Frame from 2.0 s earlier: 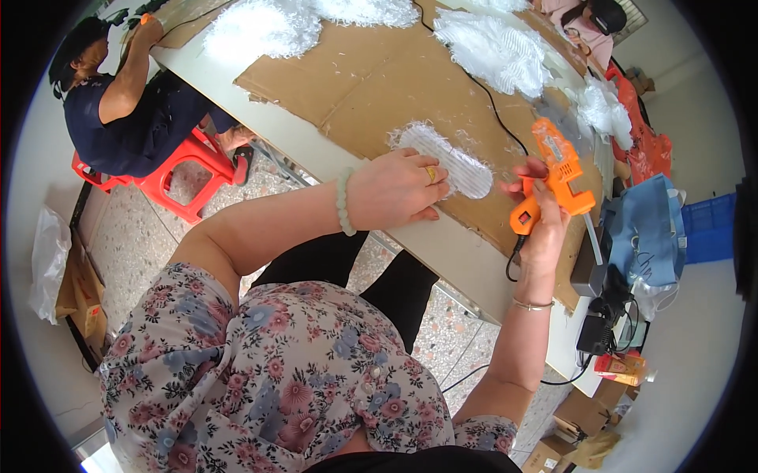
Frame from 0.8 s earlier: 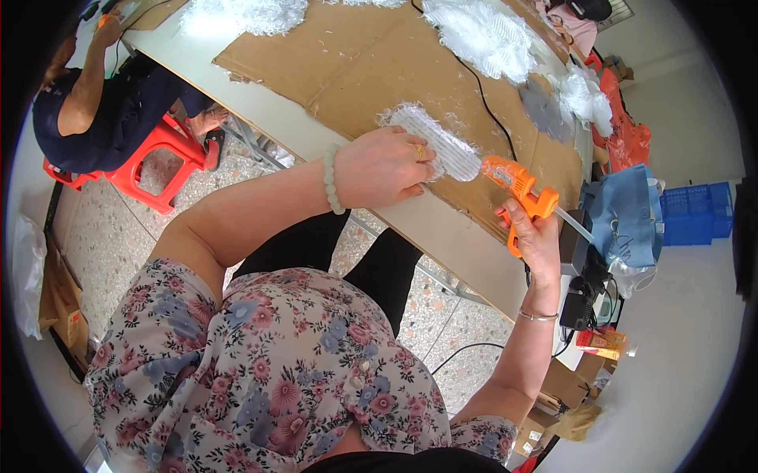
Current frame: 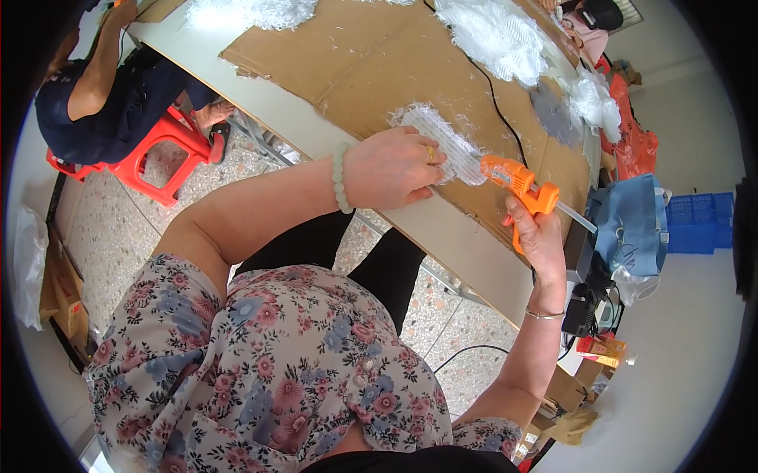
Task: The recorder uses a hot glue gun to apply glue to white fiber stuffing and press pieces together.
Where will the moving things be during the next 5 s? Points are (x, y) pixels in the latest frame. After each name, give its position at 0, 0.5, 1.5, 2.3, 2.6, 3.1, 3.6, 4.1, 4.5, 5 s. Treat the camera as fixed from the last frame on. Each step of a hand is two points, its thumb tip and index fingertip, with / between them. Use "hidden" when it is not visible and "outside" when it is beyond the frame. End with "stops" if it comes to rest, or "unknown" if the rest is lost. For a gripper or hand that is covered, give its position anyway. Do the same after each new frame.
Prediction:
orange hot glue gun: (525, 188) (514, 174) (514, 165) (498, 151) (491, 141) (488, 138) (498, 146) (516, 146) (504, 158) (519, 144)
left hand: (420, 193)/(435, 176) (425, 192)/(432, 179) (421, 196)/(436, 179) (423, 196)/(427, 181) stops
right hand: (510, 200)/(511, 193) (499, 191)/(502, 189) (501, 181)/(504, 175) (484, 167)/(491, 166) (477, 157)/(481, 156) (474, 154)/(476, 149) (484, 161)/(488, 161) (503, 160)/(503, 155) (493, 173)/(494, 168) (501, 159)/(497, 155)

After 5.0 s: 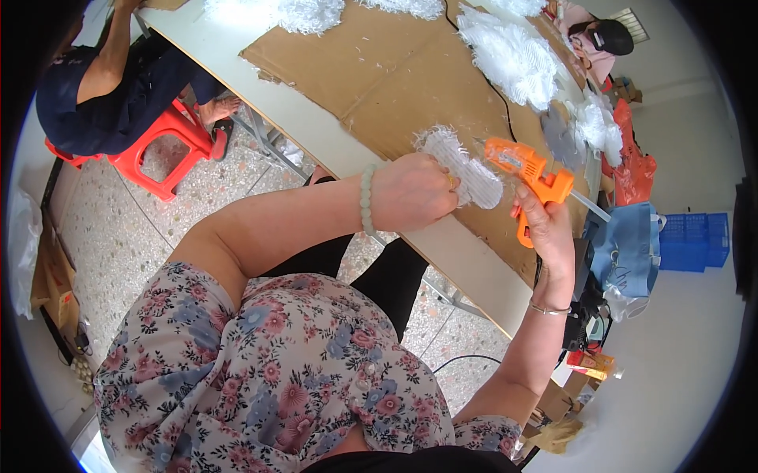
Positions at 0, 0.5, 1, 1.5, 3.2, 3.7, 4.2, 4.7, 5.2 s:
orange hot glue gun: (533, 174) (535, 192) (525, 203) (532, 210) (498, 181) (495, 169) (492, 172) stops
left hand: (437, 206)/(439, 198) (438, 205)/(438, 198) (438, 206)/(437, 198) (439, 206)/(439, 198) (435, 218)/(442, 201) (433, 219)/(433, 205) (429, 221)/(441, 203) (431, 215)/(441, 204) (434, 215)/(439, 204)
right hand: (516, 188)/(511, 182) (525, 202)/(522, 199) (517, 218)/(516, 211) (521, 223)/(520, 218) (486, 199)/(488, 188) (481, 186)/(484, 178) (479, 189)/(482, 183) (481, 187)/(486, 179) (480, 193)/(484, 186)

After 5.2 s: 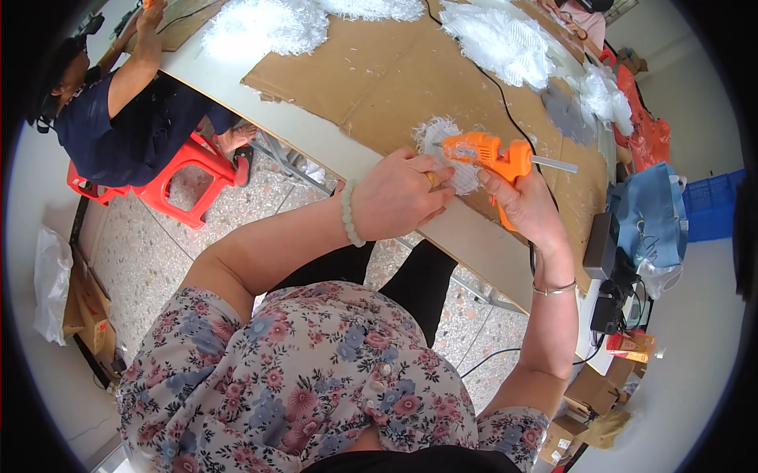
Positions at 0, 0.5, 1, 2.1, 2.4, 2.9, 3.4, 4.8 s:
orange hot glue gun: (490, 156) (488, 125) (510, 139) (503, 153) (495, 150) (540, 201) (525, 203) (509, 204)
oval white fiber piece: (451, 158) (458, 156) (460, 158) (459, 159) (461, 159) (466, 162) stops
left hand: (437, 206)/(441, 195) (438, 204)/(448, 190) (436, 203)/(445, 189) (435, 198)/(437, 189) (437, 199)/(442, 188) (431, 200)/(444, 189) (439, 147)/(446, 154) (432, 142)/(442, 154)
right hand: (481, 177)/(488, 170) (479, 141)/(482, 141) (496, 162)/(497, 155) (494, 174)/(500, 169) (491, 169)/(494, 168) (530, 219)/(525, 207) (514, 221)/(513, 210) (498, 225)/(502, 219)

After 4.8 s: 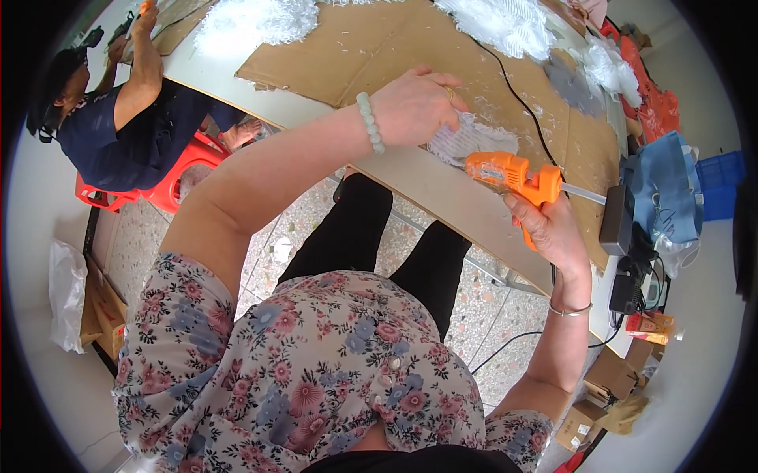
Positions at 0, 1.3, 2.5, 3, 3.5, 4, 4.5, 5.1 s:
orange hot glue gun: (518, 177) (498, 152) (495, 155) (499, 164) (540, 203) (537, 202) (535, 201) (520, 191)
right hand: (507, 199)/(511, 194) (488, 173)/(496, 168) (483, 179)/(493, 176) (485, 190)/(498, 179) (525, 224)/(531, 221) unknown

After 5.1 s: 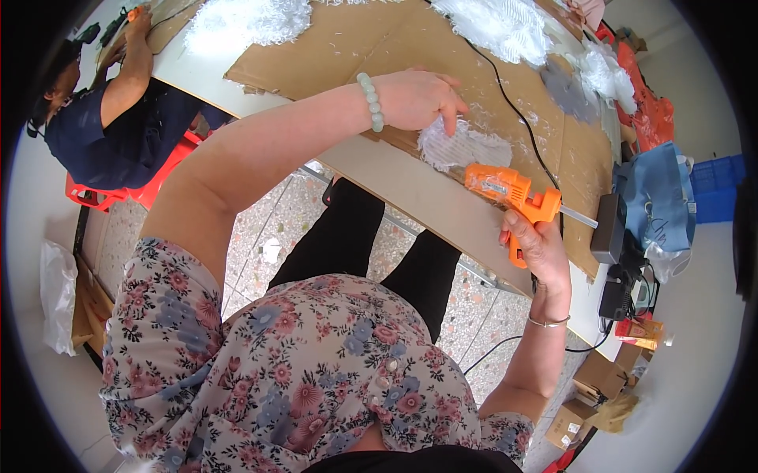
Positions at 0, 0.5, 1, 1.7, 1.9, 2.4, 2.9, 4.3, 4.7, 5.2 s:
orange hot glue gun: (516, 195) (519, 186) (509, 186) (507, 178) (498, 177) (493, 162) (510, 157) (509, 152) (559, 175) (555, 198)
oval white fiber piece: (463, 144) (462, 144) (464, 142) (464, 140) (463, 138) (457, 152) (459, 142) (463, 147) (473, 148) (482, 155)
left hand: (427, 109)/(444, 132) (428, 108)/(444, 131) (431, 109)/(445, 132) (437, 111)/(445, 134) (437, 111)/(444, 132) (437, 113)/(446, 131) (416, 87)/(432, 81) (435, 120)/(447, 114) (439, 119)/(440, 121) (477, 154)/(470, 148)
right hand: (507, 213)/(505, 210) (513, 202)/(510, 208) (498, 205)/(497, 206) (495, 193)/(493, 193) (487, 192)/(486, 194) (479, 177)/(480, 183) (496, 168)/(489, 172) (495, 167)/(497, 167) (540, 187)/(539, 182) (541, 210)/(542, 203)

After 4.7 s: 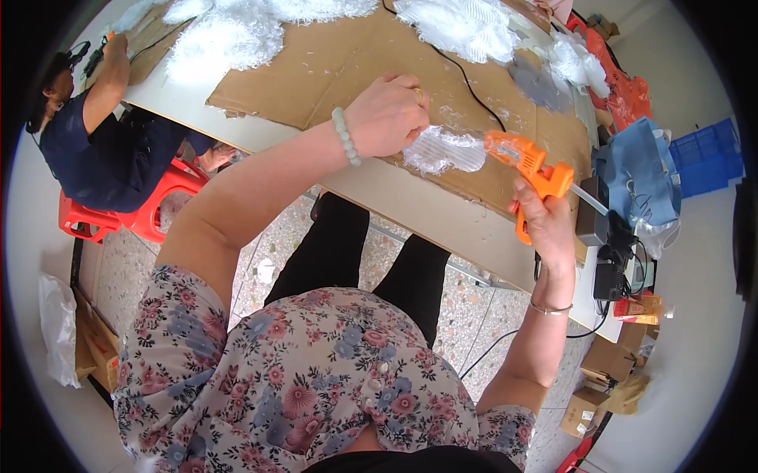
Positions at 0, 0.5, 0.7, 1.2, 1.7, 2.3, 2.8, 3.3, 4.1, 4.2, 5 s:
orange hot glue gun: (531, 166) (531, 188) (529, 181) (527, 177) (530, 182) (533, 193) (527, 196) (513, 193) (515, 193) (519, 195) (522, 192)
oval white fiber piece: (444, 150) (454, 156) (455, 154) (458, 154) (460, 155) (459, 155) (458, 155) (456, 155) hidden hidden (451, 154)
left hand: (410, 126)/(411, 128) (450, 155)/(443, 151) (448, 154)/(438, 150) (453, 157)/(439, 150) (453, 156)/(440, 150) (441, 150)/(442, 150) (440, 148)/(446, 150) (435, 142)/(447, 147) unknown
right hand: (512, 180)/(512, 175) (517, 201)/(519, 195) (514, 195)/(518, 188) (514, 189)/(515, 184) (517, 194)/(521, 196) (519, 204)/(524, 207) (514, 212)/(519, 211) (501, 210)/(506, 211) (498, 210)/(502, 211) (502, 213)/(505, 214) (505, 213)/(507, 214)

